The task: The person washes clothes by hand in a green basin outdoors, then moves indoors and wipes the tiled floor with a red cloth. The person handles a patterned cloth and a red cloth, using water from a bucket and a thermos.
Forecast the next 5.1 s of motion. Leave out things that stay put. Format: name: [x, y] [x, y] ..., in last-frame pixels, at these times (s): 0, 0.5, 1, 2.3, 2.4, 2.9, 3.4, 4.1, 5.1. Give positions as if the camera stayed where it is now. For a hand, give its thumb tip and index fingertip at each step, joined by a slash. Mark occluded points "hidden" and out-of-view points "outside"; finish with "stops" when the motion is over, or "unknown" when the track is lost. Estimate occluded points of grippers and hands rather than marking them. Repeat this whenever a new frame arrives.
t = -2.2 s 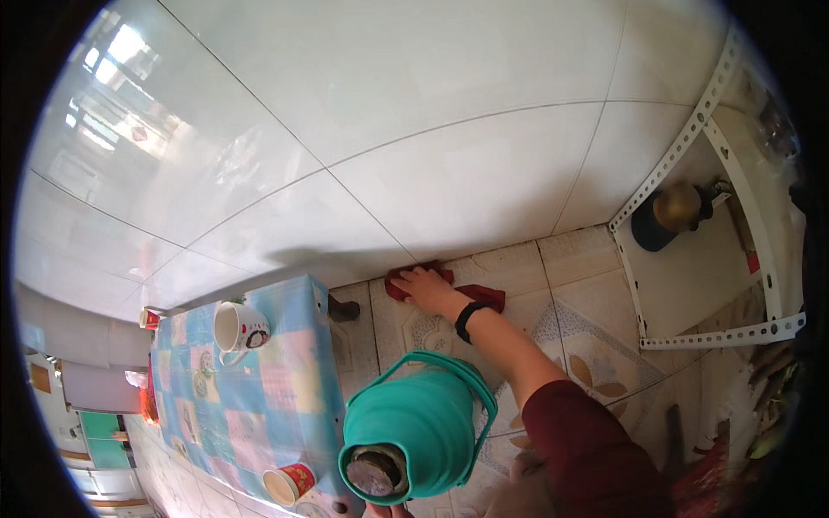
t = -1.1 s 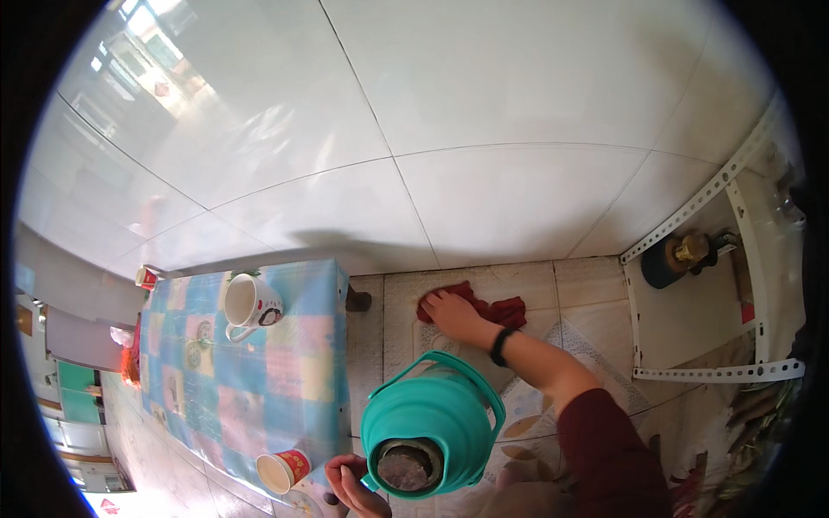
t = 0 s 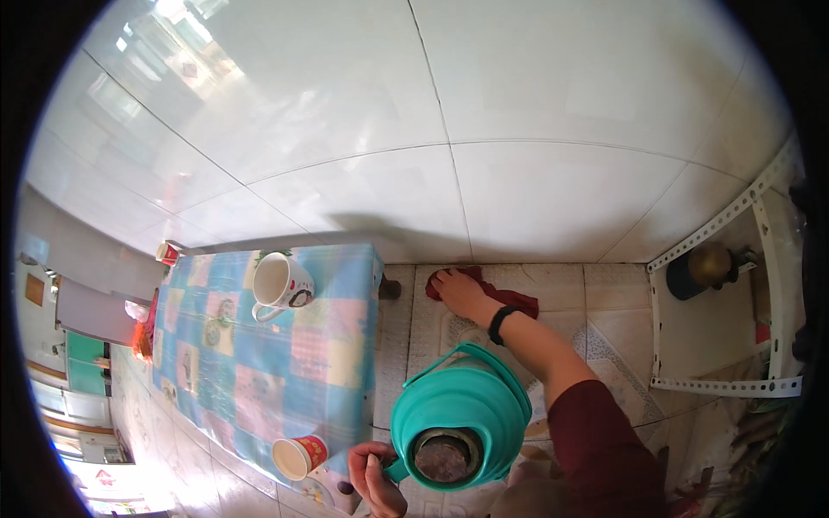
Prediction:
red cloth: [477, 289] [484, 292] [570, 309] [543, 302] [541, 302] [503, 294] [591, 353] [557, 361] [628, 317]
teal thermos: [460, 417] [460, 418] [456, 419] [450, 420] [450, 419] [446, 422] [434, 413] stops
left hand: [366, 457]/[376, 450] [373, 453]/[383, 447] [373, 451]/[380, 438] [370, 461]/[355, 432] [370, 460]/[355, 431] [362, 455]/[350, 428] [351, 443]/[351, 421] [353, 449]/[358, 427] [369, 441]/[374, 420]
right hand: [447, 298]/[442, 285] [451, 302]/[444, 291] [557, 292]/[556, 280] [529, 286]/[530, 277] [523, 287]/[524, 277] [484, 288]/[482, 273] [593, 322]/[598, 304] [545, 336]/[538, 321] [627, 297]/[630, 292]

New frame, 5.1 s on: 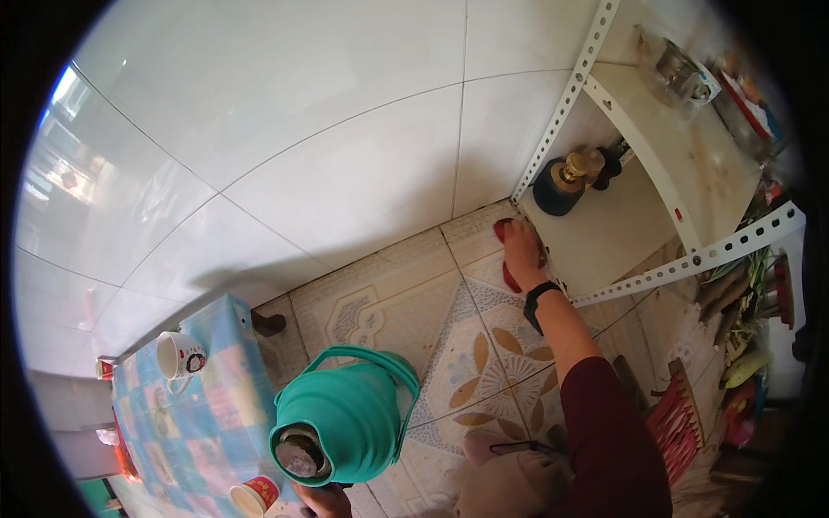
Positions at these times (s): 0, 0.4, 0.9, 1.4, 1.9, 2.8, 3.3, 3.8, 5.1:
red cloth: [516, 254] [495, 310] [471, 367] [483, 364] [541, 303] [557, 320] [440, 385] [425, 370] [353, 351]
teal thermos: [342, 418] [332, 406] [327, 358] [414, 289] [453, 262] [462, 260] stops
left hand: [302, 464]/[302, 444] [284, 450]/[295, 433] [266, 405]/[283, 408] [339, 331]/[356, 342] [372, 310]/[401, 320] [374, 453]/[373, 449] outside outside outside
right hand: [506, 236]/[507, 230] [466, 316]/[460, 301] [455, 398]/[441, 392] [467, 392]/[456, 383] [524, 304]/[530, 286] [535, 319]/[543, 300] [415, 398]/[398, 388] [399, 387]/[381, 381] [344, 369]/[326, 365]

